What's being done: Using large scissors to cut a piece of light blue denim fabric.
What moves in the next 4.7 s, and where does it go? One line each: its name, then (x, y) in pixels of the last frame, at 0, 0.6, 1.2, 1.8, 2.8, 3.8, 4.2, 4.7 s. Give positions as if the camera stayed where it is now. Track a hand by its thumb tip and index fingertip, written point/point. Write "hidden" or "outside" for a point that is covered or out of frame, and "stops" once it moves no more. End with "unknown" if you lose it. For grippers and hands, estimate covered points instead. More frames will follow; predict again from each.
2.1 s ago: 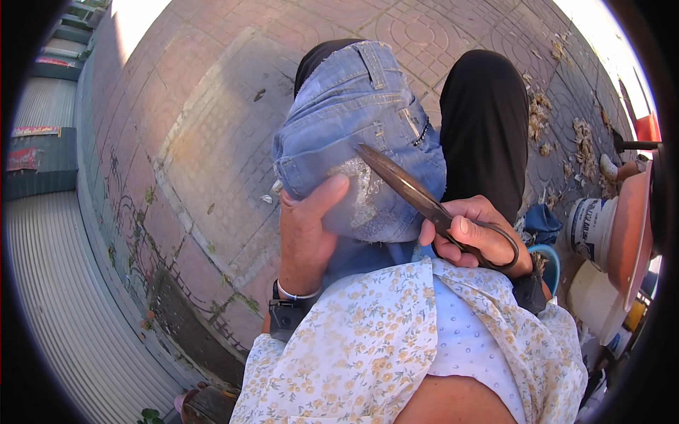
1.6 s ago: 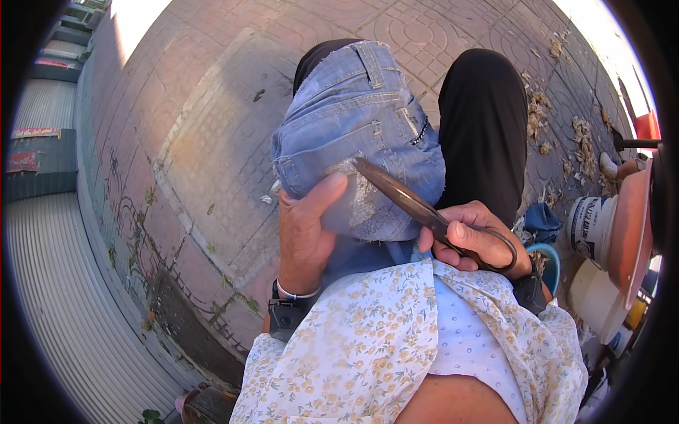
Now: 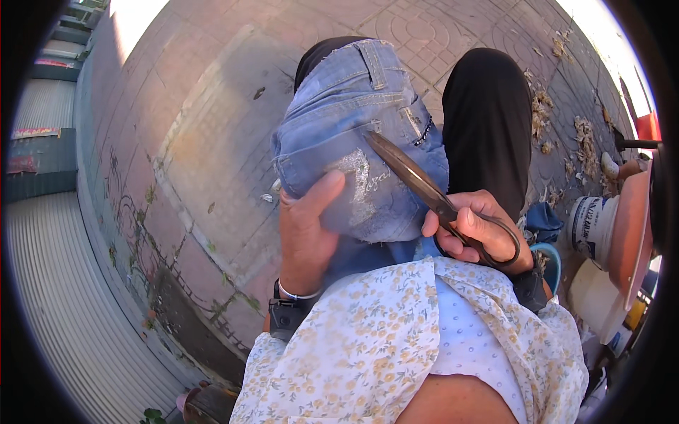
large dark metal scissors: (441, 205) (434, 218) (436, 219) (414, 212) (434, 223) (434, 227) stops
right hand: (468, 205)/(433, 231) (454, 226)/(431, 249) (451, 226)/(433, 250) (447, 198)/(417, 219) (451, 233)/(431, 253) (450, 239)/(431, 257) (449, 240)/(433, 259) (449, 243)/(436, 261)

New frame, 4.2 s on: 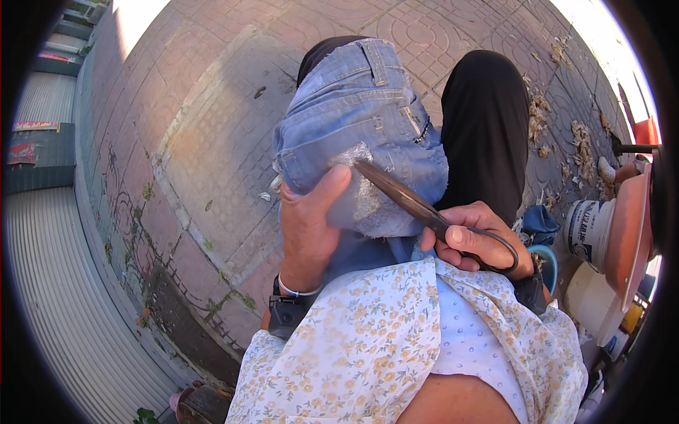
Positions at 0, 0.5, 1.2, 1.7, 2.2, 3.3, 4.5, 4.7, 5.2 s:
large dark metal scissors: (434, 217) (436, 220) (423, 192) (434, 202) (431, 220) (424, 210) (433, 221) (433, 221) (463, 158)
left hand: (344, 169)/(333, 132) (344, 170)/(332, 133) (340, 168)/(337, 133) (338, 175)/(334, 138) (337, 173)/(331, 136) (343, 175)/(337, 139) (342, 174)/(334, 138) (343, 174)/(335, 138) (365, 181)/(357, 145)
right hand: (447, 228)/(432, 250) (447, 231)/(434, 251) (457, 180)/(422, 205) (464, 198)/(428, 230) (457, 224)/(430, 251) (446, 204)/(419, 235) (458, 225)/(433, 252) (456, 223)/(431, 252) (487, 147)/(438, 178)

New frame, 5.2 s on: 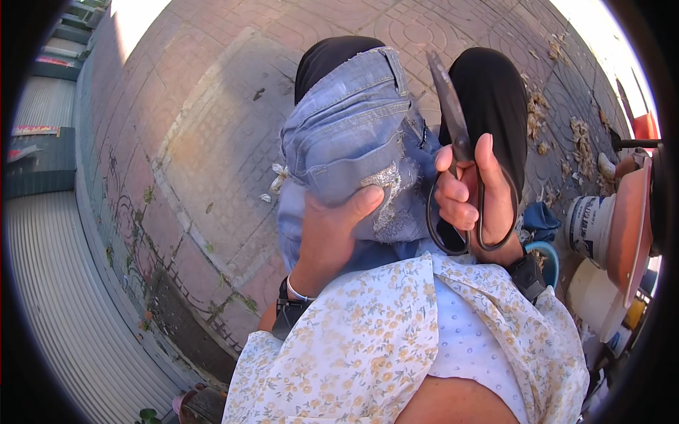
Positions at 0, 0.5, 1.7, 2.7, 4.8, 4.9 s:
light blue denim jeans: (363, 154) (363, 152) (365, 152) hidden (364, 137) (404, 113)
large dark metal scissors: (462, 154) (440, 207) hidden (439, 222) (433, 224) (503, 234)
right hand: (486, 143)/(437, 173) (461, 212)/(434, 235) unknown

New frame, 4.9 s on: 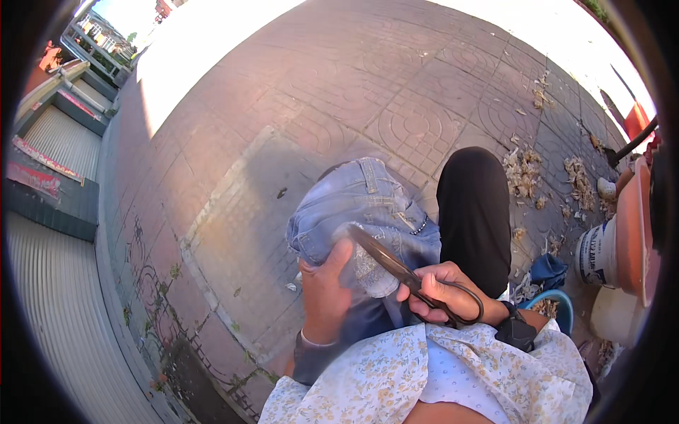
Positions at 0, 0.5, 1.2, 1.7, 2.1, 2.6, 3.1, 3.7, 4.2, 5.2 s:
light blue denim jeans: (363, 233) (385, 230) (299, 27) (239, 27) (231, 18) (182, 142) (239, 312) (259, 293) (285, 255) (279, 260)
large dark metal scissors: (413, 281) (488, 157) (405, 52) (340, 38) (309, 25) (283, 89) (296, 204) (297, 301) (326, 265) (321, 279)
left hand: (357, 249)/(346, 223) (390, 172)/(380, 130) outside (246, 14)/(255, 18) (236, 8)/(250, 9) (182, 87)/(200, 76) (212, 287)/(206, 270) (254, 294)/(249, 277) (278, 262)/(274, 244) (274, 267)/(268, 248)
right hand: (430, 262)/(407, 289) (493, 116)/(462, 164) (387, 29)/(386, 70) (338, 28)/(337, 52) (305, 17)/(308, 37) (276, 82)/(290, 103) (285, 206)/(298, 214) (299, 300)/(303, 312) (331, 260)/(331, 280) (325, 274)/(329, 296)

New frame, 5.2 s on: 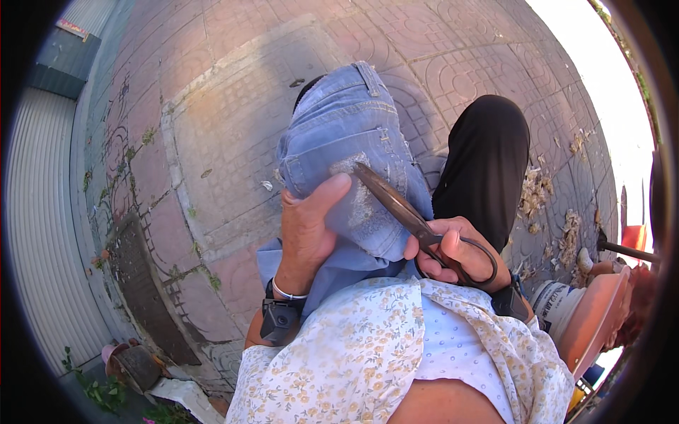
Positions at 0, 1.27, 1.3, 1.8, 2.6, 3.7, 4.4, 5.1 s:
light blue denim jeans: (351, 170) (365, 185) (366, 185) (373, 187) (368, 183) (374, 182) (363, 183) (363, 187)
large dark metal scissors: (422, 230) (438, 238) (439, 239) (442, 246) (444, 223) (431, 230) (431, 239) (430, 242)
left hand: (343, 179)/(334, 143) (360, 187)/(353, 156) (361, 187)/(353, 156) (366, 187)/(359, 157) (364, 185)/(359, 156) (370, 182)/(368, 158) (357, 183)/(351, 156) (357, 186)/(353, 159)
right hand: (452, 230)/(413, 256) (458, 240)/(427, 261) (458, 242)/(427, 262) (460, 248)/(431, 270) (471, 219)/(432, 244) (458, 217)/(426, 241) (450, 243)/(424, 263) (449, 241)/(421, 268)

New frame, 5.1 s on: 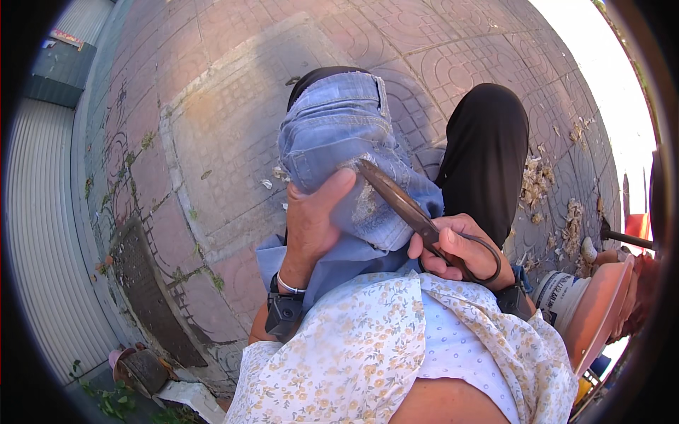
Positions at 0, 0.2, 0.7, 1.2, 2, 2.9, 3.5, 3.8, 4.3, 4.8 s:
large dark metal scissors: (426, 227) (425, 226) (456, 175) (428, 224) (425, 227) (432, 201) (415, 232) (417, 232) (462, 169) (418, 231)
left hand: (349, 172)/(345, 146) (348, 173)/(344, 145) (352, 175)/(349, 150) (345, 172)/(341, 143) (348, 174)/(343, 147) (338, 175)/(336, 145) (338, 177)/(334, 150) (336, 178)/(334, 150) (348, 183)/(346, 156) (336, 177)/(334, 150)
right hand: (446, 225)/(418, 254) (443, 225)/(418, 254) (469, 172)/(429, 195) (444, 227)/(418, 250) (440, 228)/(417, 255) (458, 198)/(415, 221) (430, 235)/(408, 257) (433, 233)/(409, 258) (477, 163)/(431, 184) (435, 235)/(410, 255)

